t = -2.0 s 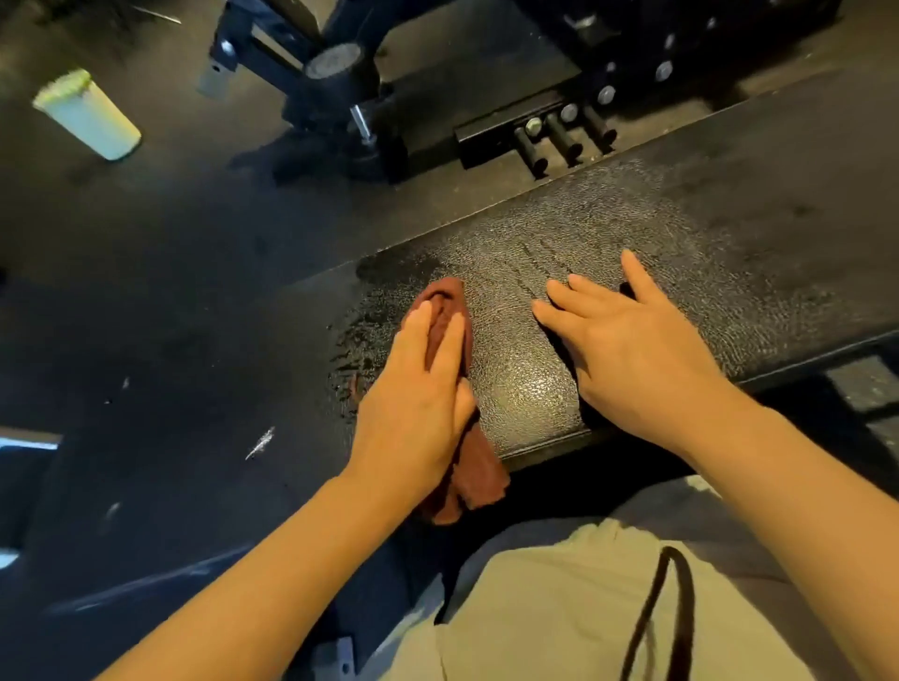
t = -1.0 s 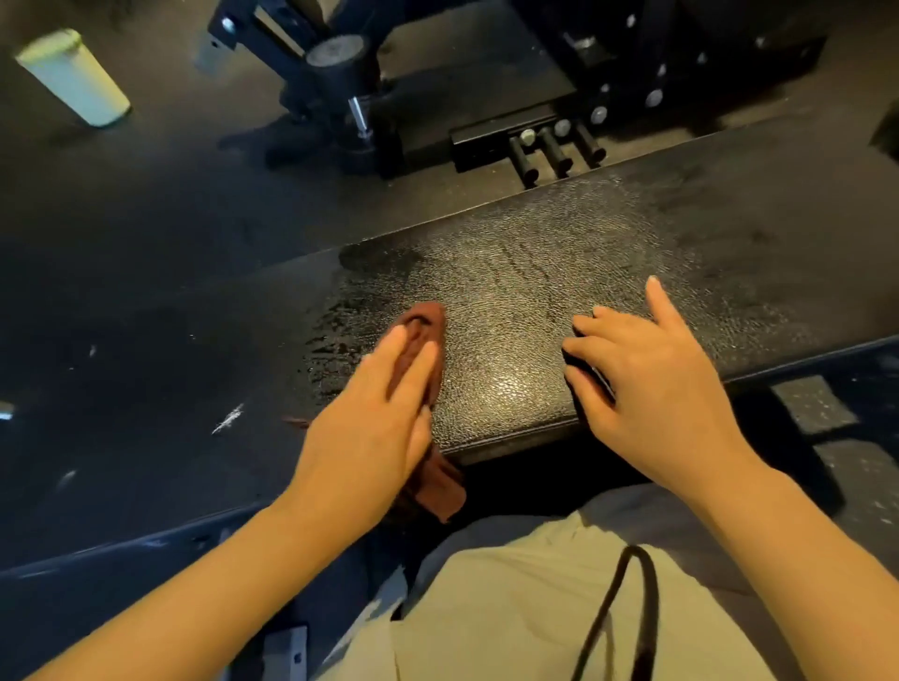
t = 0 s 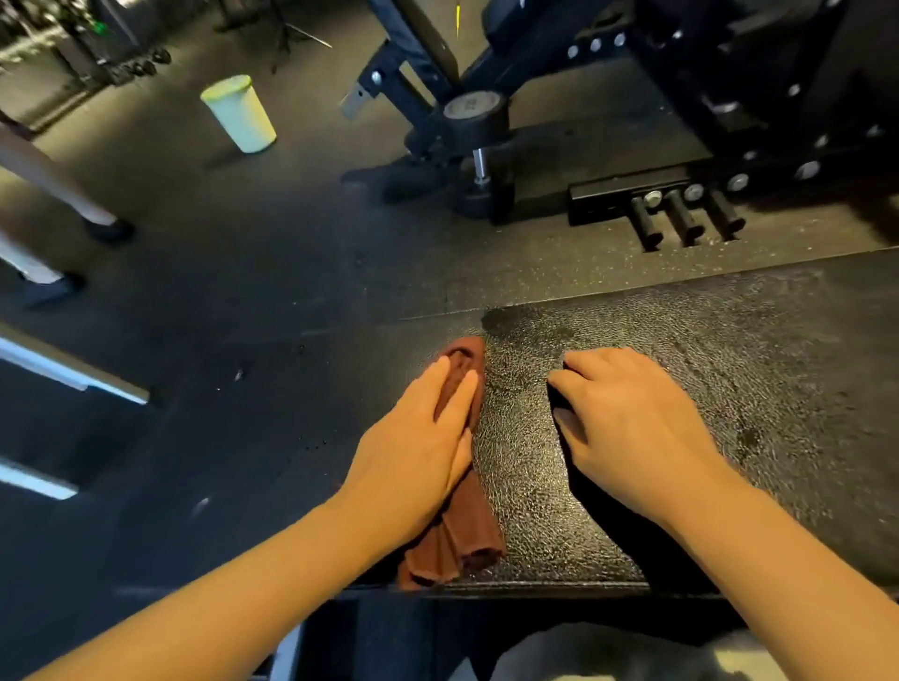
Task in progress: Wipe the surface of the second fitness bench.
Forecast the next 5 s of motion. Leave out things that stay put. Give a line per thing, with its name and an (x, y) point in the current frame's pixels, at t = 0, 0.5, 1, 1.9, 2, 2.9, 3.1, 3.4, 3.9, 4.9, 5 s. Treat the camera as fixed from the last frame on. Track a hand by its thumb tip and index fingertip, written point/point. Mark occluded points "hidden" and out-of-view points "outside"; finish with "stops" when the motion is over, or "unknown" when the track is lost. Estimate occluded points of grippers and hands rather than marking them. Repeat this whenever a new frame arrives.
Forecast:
reddish-brown cloth: (458, 470) (483, 384) (418, 381) (408, 396) (416, 402) (388, 471) (380, 450) (374, 482) (400, 501) (316, 528) (353, 526)
left hand: (472, 428)/(471, 373) (495, 338)/(490, 290) (423, 331)/(418, 303) (418, 348)/(411, 310) (432, 363)/(426, 319) (400, 435)/(408, 389) (390, 405)/(383, 370) (382, 435)/(371, 397) (417, 470)/(404, 423) (313, 498)/(319, 449) (347, 510)/(350, 457)
right hand: (564, 412)/(563, 399) (581, 408)/(572, 367) (535, 401)/(525, 358) (509, 379)/(491, 310) (516, 373)/(493, 310) (470, 417)/(486, 386) (470, 419)/(486, 387) (475, 422)/(487, 383) (479, 426)/(489, 383) (480, 436)/(489, 388) (481, 436)/(490, 389)

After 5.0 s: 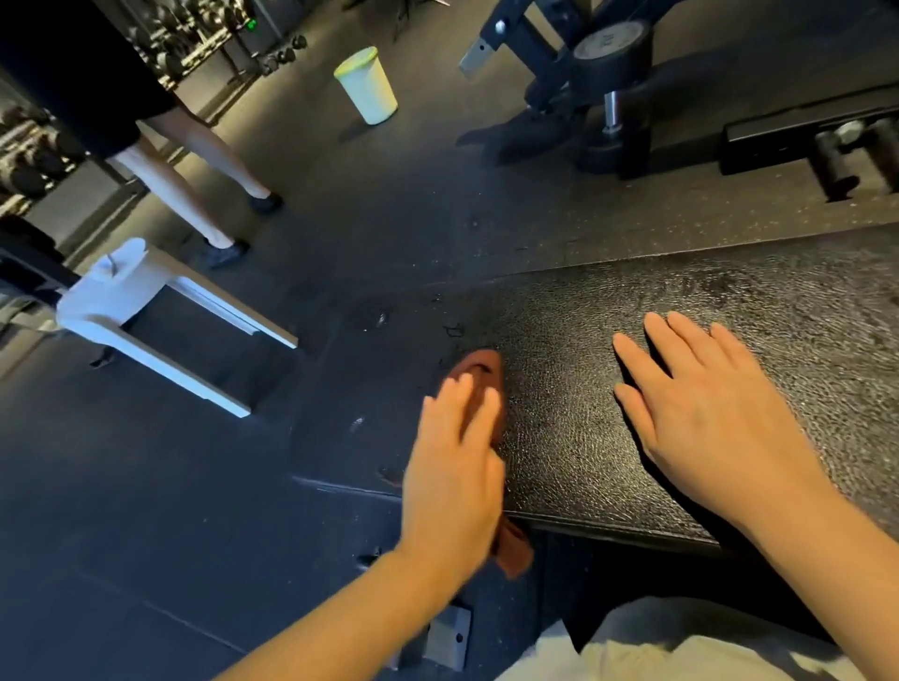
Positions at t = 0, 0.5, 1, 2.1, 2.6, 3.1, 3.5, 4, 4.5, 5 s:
reddish-brown cloth: (489, 456) (473, 403) (471, 405) (475, 359) (437, 365) (384, 351) (357, 363) (375, 374) (390, 433) (329, 455)
left hand: (486, 441)/(486, 395) (473, 448)/(485, 395) (479, 347)/(482, 318) (485, 322)/(483, 285) (444, 330)/(449, 298) (380, 306)/(385, 279) (354, 326)/(354, 299) (380, 338)/(372, 307) (399, 409)/(405, 372) (322, 418)/(321, 389)
right hand: (625, 386)/(633, 341) (532, 359)/(542, 322) (531, 319)/(543, 293) (531, 321)/(541, 292) (456, 328)/(457, 300) (432, 325)/(447, 273) (434, 322)/(448, 274) (442, 334)/(454, 287) (464, 375)/(462, 314) (486, 406)/(509, 373)

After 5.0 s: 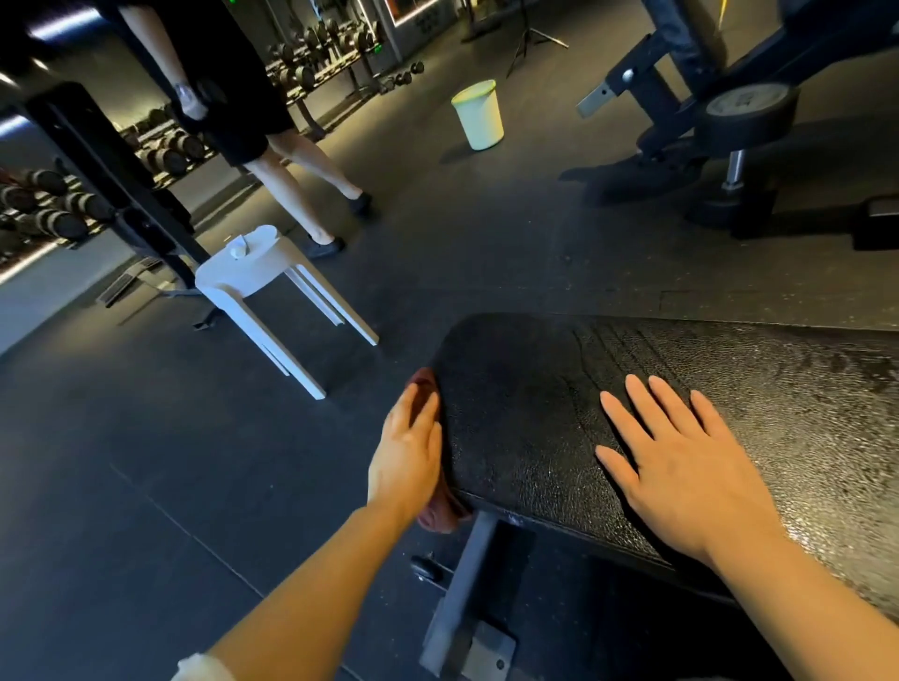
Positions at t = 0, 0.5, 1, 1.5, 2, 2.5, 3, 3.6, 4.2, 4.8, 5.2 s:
reddish-brown cloth: (431, 452) (424, 455) (433, 490) (532, 441) (494, 464) (590, 381) (554, 335) (800, 434) (522, 526) (468, 555) (462, 536)
left hand: (433, 417)/(432, 390) (425, 453)/(430, 424) (414, 475)/(429, 420) (545, 440)/(537, 384) (453, 460)/(464, 441) (527, 423)/(524, 388) (524, 412)/(530, 396) (565, 483)/(572, 442) (514, 553)/(508, 474) (442, 535)/(424, 518) (436, 510)/(415, 502)
right hand: (603, 440)/(620, 412) (613, 457)/(638, 428) (613, 450)/(639, 423) (589, 439)/(601, 379) (484, 477)/(491, 420) (554, 415)/(577, 370) (530, 356)/(536, 317) (782, 411)/(796, 350) (535, 520)/(522, 454) (624, 523)/(601, 465) (628, 532)/(607, 480)

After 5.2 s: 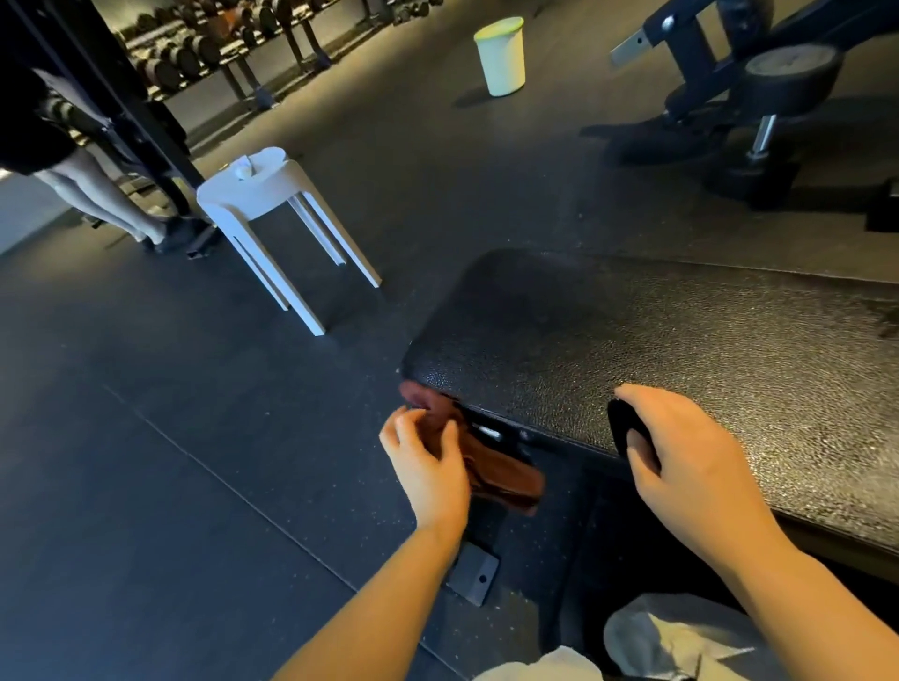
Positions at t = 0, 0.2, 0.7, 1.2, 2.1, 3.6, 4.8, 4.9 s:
reddish-brown cloth: (471, 449) (441, 417) (490, 485) (469, 469) (449, 452) (505, 453) (532, 475) (546, 471)
left hand: (447, 425)/(428, 416) (460, 414)/(441, 400) (478, 459)/(474, 439) (444, 430)/(436, 420) (423, 408)/(421, 410) (514, 446)/(498, 433) (497, 443)/(495, 443) (540, 458)/(541, 460)
right hand: (632, 450)/(618, 403) (633, 453)/(618, 405) (634, 450)/(618, 407) (635, 453)/(617, 408) (635, 453)/(620, 407) (637, 455)/(621, 408) (642, 458)/(628, 417) (641, 457)/(628, 413)

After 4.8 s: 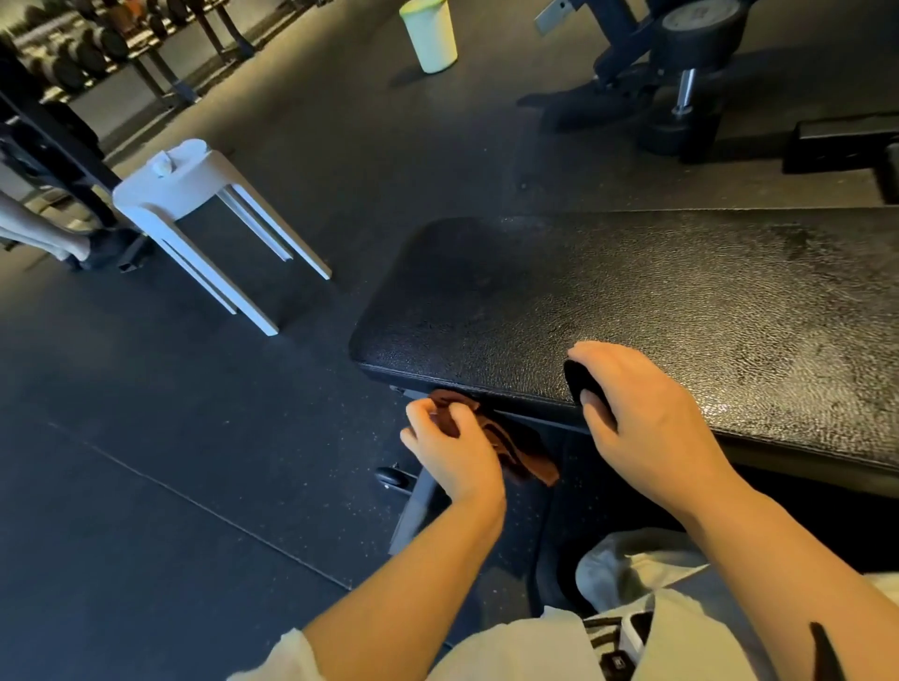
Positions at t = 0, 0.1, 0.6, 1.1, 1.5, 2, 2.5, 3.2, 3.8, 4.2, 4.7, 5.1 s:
reddish-brown cloth: (489, 435) (500, 428) (512, 474) (497, 433) (493, 425) (640, 480) (684, 478) (676, 484) (717, 494) (769, 503) (865, 499) (898, 504)
left hand: (452, 409)/(449, 408) (494, 417)/(493, 418) (479, 437)/(468, 434) (461, 413)/(453, 409) (481, 416)/(472, 411) (632, 461)/(622, 450) (680, 460)/(671, 453) (633, 447)/(622, 446) (710, 478)/(704, 476) (722, 490)/(721, 481) (692, 435)/(713, 424) (761, 477)/(805, 432)
right hand: (588, 401)/(572, 364) (586, 400)/(571, 359) (592, 405)/(574, 363) (630, 380)/(617, 342) (728, 371)/(708, 333) (808, 409)/(783, 379) (797, 428)/(778, 386) (795, 424)/(783, 384) (817, 451)/(800, 413) (733, 540)/(736, 451) outside outside

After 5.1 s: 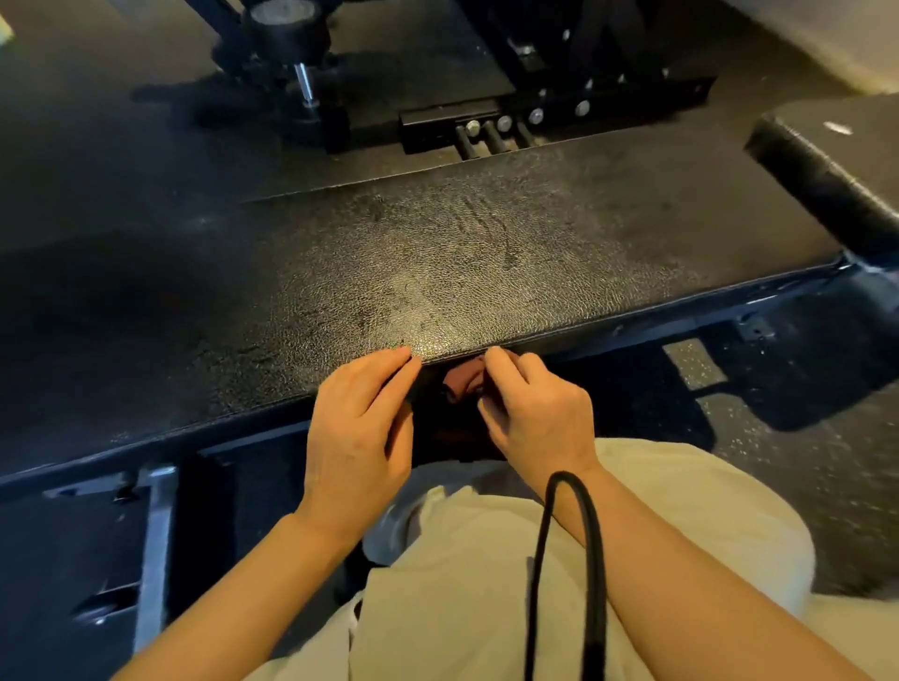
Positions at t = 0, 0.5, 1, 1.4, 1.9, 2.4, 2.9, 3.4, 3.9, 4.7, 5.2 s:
reddish-brown cloth: (471, 379) (439, 384) (433, 385) (458, 382) (545, 359) (593, 358) (646, 347) (629, 344) (636, 359) (621, 354) (605, 354)
left hand: (397, 403)/(409, 355) (391, 416)/(407, 356) (395, 419)/(413, 356) (387, 387)/(407, 331) (537, 336)/(550, 310) (585, 319)/(600, 294) (587, 315)/(602, 295) (580, 323)/(600, 297) (570, 333)/(599, 298) (567, 336)/(601, 302) (582, 318)/(602, 308)
right hand: (486, 390)/(487, 352) (453, 381)/(445, 374) (455, 378)/(447, 363) (484, 385)/(480, 360) (549, 376)/(545, 341) (602, 366)/(603, 337) (648, 334)/(657, 332) (631, 335)/(650, 327) (660, 339)/(670, 328) (636, 336)/(652, 331) (600, 344)/(615, 340)

